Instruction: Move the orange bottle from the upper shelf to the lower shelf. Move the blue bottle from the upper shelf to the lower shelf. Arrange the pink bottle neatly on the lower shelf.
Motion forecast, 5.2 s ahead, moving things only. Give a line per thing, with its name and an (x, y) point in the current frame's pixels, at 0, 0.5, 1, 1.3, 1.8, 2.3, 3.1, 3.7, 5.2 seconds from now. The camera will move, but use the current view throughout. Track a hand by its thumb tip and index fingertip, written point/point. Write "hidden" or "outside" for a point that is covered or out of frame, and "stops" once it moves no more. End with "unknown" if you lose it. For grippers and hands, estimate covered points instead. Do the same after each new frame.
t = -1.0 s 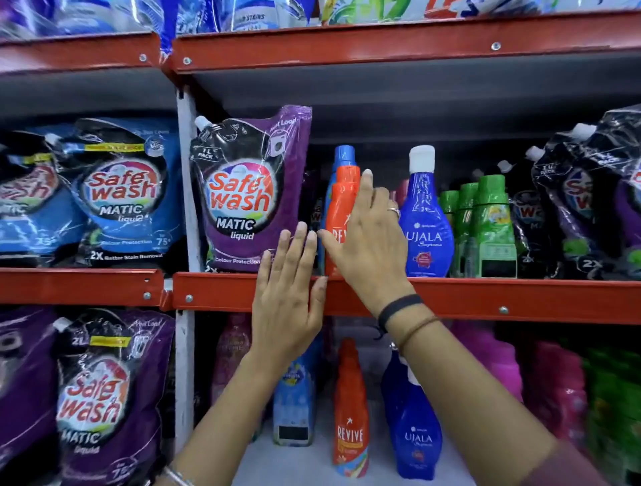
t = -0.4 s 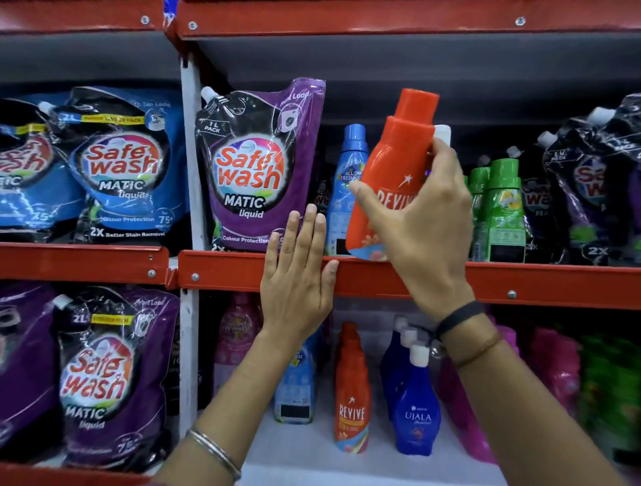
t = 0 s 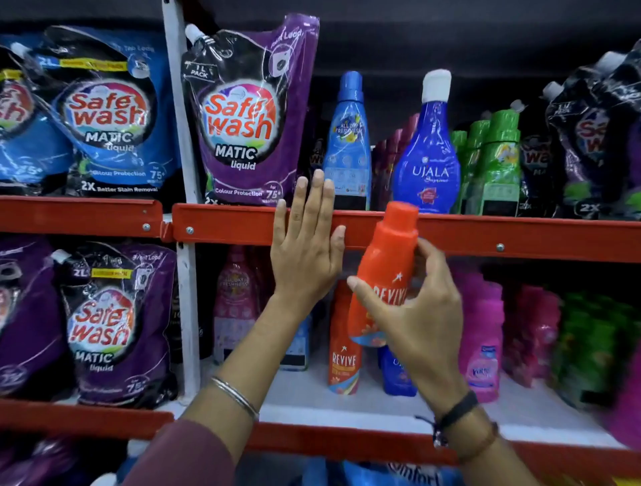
orange Revive bottle: (384, 276) (349, 361) (345, 370) stops
blue Ujala bottle with white cap: (428, 150) (428, 150) (428, 150) (428, 150) (441, 145) (508, 109) (438, 375) (431, 377) (475, 394)
pink Vanish bottle: (629, 406) (629, 406) (629, 406) (629, 406) (629, 406) (629, 406) (629, 406) (629, 406) (606, 361)
left hand: (337, 222)/(323, 180) (335, 221)/(321, 181) (335, 221)/(322, 181) (335, 220)/(321, 179) (357, 215)/(340, 171) (358, 217)/(340, 172) (361, 224)/(355, 182) (362, 224)/(355, 184) (425, 218)/(411, 174)
right hand: (350, 279)/(410, 235) (325, 365)/(365, 334) (319, 377)/(363, 345) (408, 266)/(436, 260) (408, 132)/(461, 110) (463, 79)/(504, 74) (408, 349)/(435, 349) (404, 352)/(429, 345) (576, 320)/(620, 322)

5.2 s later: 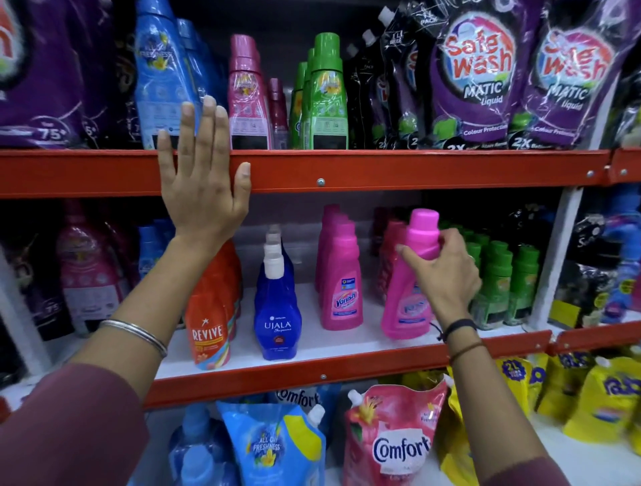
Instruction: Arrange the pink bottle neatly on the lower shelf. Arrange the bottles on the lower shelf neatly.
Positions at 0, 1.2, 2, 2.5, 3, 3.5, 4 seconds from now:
pink Vanish bottle: (413, 277) (347, 292) stops
left hand: (242, 156)/(214, 104) (302, 272)/(305, 235) (333, 309)/(331, 287) (334, 323)/(337, 298) (249, 317)/(253, 298) (251, 322)/(259, 301) (166, 334)/(179, 306)
right hand: (400, 245)/(434, 243) (382, 270)/(375, 274) (395, 293)/(372, 302) (397, 300)/(377, 300) (307, 309)/(292, 303) (313, 309)/(294, 307) (259, 341)/(252, 321)

